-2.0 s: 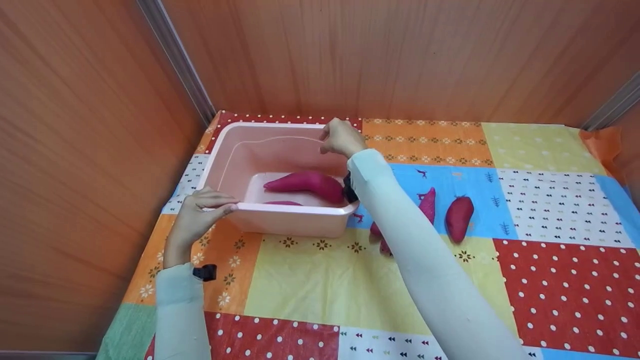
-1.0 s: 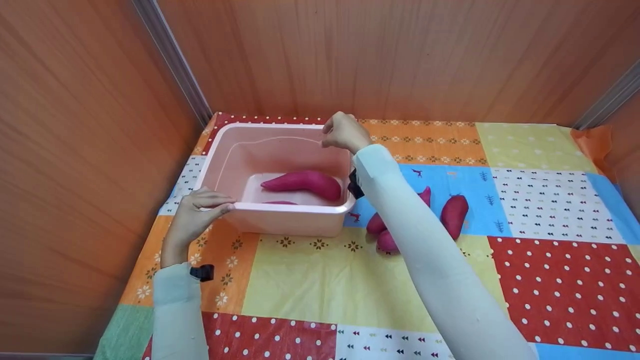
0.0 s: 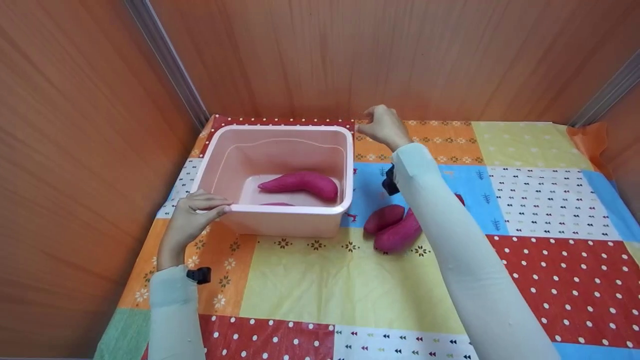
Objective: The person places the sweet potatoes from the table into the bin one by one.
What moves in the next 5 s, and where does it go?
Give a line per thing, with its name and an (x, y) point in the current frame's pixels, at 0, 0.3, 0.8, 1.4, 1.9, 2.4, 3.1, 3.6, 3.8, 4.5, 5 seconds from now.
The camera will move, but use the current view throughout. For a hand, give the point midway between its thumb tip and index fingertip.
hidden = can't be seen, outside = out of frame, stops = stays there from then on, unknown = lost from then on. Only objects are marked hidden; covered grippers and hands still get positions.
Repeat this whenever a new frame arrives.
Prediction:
right hand: (354, 123) (364, 130) (368, 146) (369, 175) (374, 195) (375, 207) (375, 214) stops

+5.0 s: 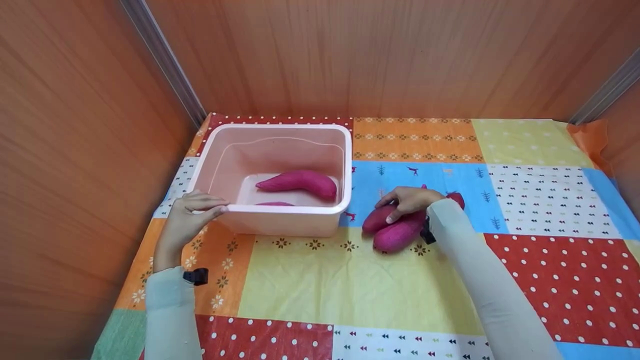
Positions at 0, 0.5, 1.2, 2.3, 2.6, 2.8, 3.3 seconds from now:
short tapered magenta sweet potato: (382, 218) (382, 209) (385, 194) (384, 172) (383, 167) (383, 163) (380, 150)
right hand: (376, 216) (376, 207) (378, 191) (378, 168) (379, 164) (379, 160) (377, 148)

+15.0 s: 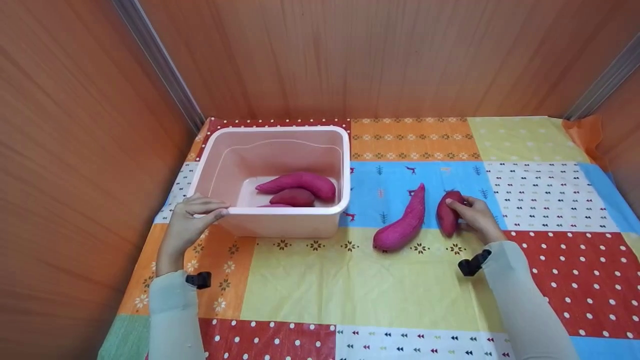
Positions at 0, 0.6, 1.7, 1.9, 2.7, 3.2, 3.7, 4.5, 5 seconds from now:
plump dark red sweet potato: (449, 213) (451, 211) (437, 200) (433, 199) (417, 194) (409, 191) (403, 185) (392, 172) (384, 163)
right hand: (449, 198) (450, 195) (435, 184) (431, 183) (410, 180) (401, 176) (393, 170) (382, 159) (373, 149)

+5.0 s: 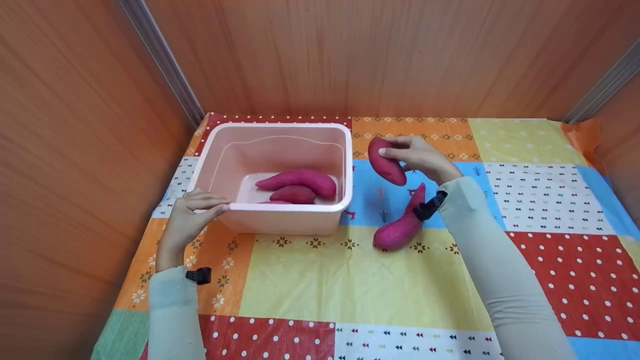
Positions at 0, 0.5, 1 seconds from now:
plump dark red sweet potato: (385, 162) (372, 154) (358, 150)
right hand: (374, 147) (361, 142) (346, 139)

